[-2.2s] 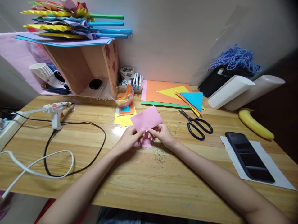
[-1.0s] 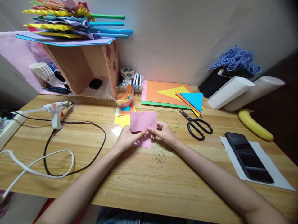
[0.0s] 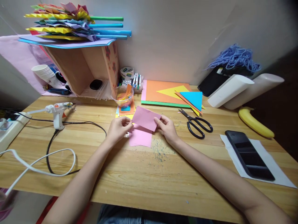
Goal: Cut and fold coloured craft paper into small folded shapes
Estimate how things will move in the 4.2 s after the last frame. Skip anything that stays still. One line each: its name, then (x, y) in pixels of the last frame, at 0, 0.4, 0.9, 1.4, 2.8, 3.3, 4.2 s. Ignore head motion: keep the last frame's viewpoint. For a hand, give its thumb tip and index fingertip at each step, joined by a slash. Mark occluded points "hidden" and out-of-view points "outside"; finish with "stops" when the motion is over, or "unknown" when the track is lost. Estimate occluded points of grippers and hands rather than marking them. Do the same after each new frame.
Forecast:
pink paper square: (151, 121) (149, 123) (144, 124) (145, 124) (151, 133) (149, 134) (151, 129)
left hand: (135, 123)/(132, 124) (140, 120)/(144, 121) (144, 124)/(145, 121) (144, 124)/(145, 122) (139, 130)/(142, 126) (139, 131)/(142, 125) (142, 134)/(141, 121)
right hand: (155, 119)/(153, 120) (154, 125)/(153, 127) (151, 129)/(150, 131) (151, 129)/(152, 131) (155, 121)/(153, 118) (157, 123)/(155, 120) (156, 121)/(155, 116)

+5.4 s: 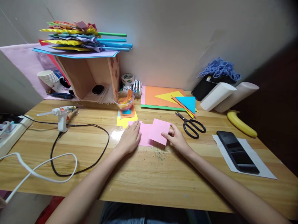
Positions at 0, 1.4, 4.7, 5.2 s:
pink paper square: (160, 132) (146, 133) stops
left hand: (141, 132)/(142, 123) (131, 140)/(130, 133) unknown
right hand: (161, 133)/(163, 125) (157, 136)/(154, 132) unknown

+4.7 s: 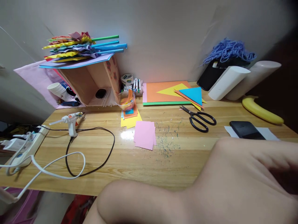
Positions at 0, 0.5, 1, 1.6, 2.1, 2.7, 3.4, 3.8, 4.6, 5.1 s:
pink paper square: (144, 134) (144, 134) (144, 133) (144, 134) (139, 135) (148, 128) (148, 124) (153, 120) (146, 124) (147, 124)
stack of pink paper squares: (146, 136) (146, 136) (146, 136) (146, 136) (142, 138) (150, 131) (150, 128) (142, 127) (139, 122) (139, 122)

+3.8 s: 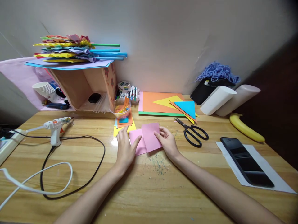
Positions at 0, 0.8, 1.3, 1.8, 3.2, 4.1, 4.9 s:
pink paper square: (152, 137) (145, 140) (146, 141) (145, 142) (147, 154) (148, 155) (148, 159)
left hand: (139, 136)/(134, 130) (143, 140)/(144, 146) (143, 139)/(145, 145) (144, 140)/(144, 146) (147, 145)/(147, 152) (147, 146)/(144, 154) (148, 145)/(146, 146)
right hand: (155, 133)/(155, 129) (152, 143)/(143, 132) (152, 144)/(142, 133) (151, 140)/(147, 139) (151, 138)/(153, 144) (151, 138)/(152, 143) (148, 146)/(153, 153)

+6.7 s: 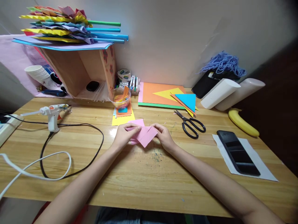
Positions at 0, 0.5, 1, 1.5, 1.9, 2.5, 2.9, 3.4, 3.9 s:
pink paper square: (146, 136) (148, 134) (152, 132) (158, 117) stops
pink paper square: (136, 123) (136, 123) (136, 123) (136, 123) (139, 130) (146, 126) (143, 128) stops
left hand: (141, 128)/(139, 129) (145, 132)/(143, 133) (142, 133)/(141, 135) (134, 126)/(132, 118) (135, 126)/(132, 125) (144, 128)/(141, 135) (142, 127)/(140, 133) (141, 127)/(142, 132) (143, 128)/(139, 135)
right hand: (152, 128)/(150, 129) (150, 129)/(151, 130) (154, 126)/(154, 126) (163, 117)/(170, 111) (156, 123)/(155, 116) (154, 125)/(152, 118) (152, 131)/(144, 122) (150, 133)/(142, 126) (151, 133)/(143, 126)

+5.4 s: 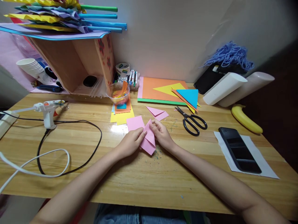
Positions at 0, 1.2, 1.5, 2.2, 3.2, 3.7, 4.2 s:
pink paper square: (149, 138) (146, 141) (146, 142) (143, 140) (145, 147) (139, 134) (151, 116)
left hand: (147, 132)/(145, 140) (146, 133)/(143, 140) (145, 133)/(140, 141) (143, 132)/(139, 140) (144, 130)/(142, 134) (134, 119)/(132, 123) (132, 121)/(129, 117)
right hand: (151, 125)/(150, 128) (151, 123)/(153, 133) (152, 123)/(155, 135) (147, 128)/(150, 136) (142, 138)/(145, 144) (144, 133)/(149, 141) (155, 118)/(161, 129)

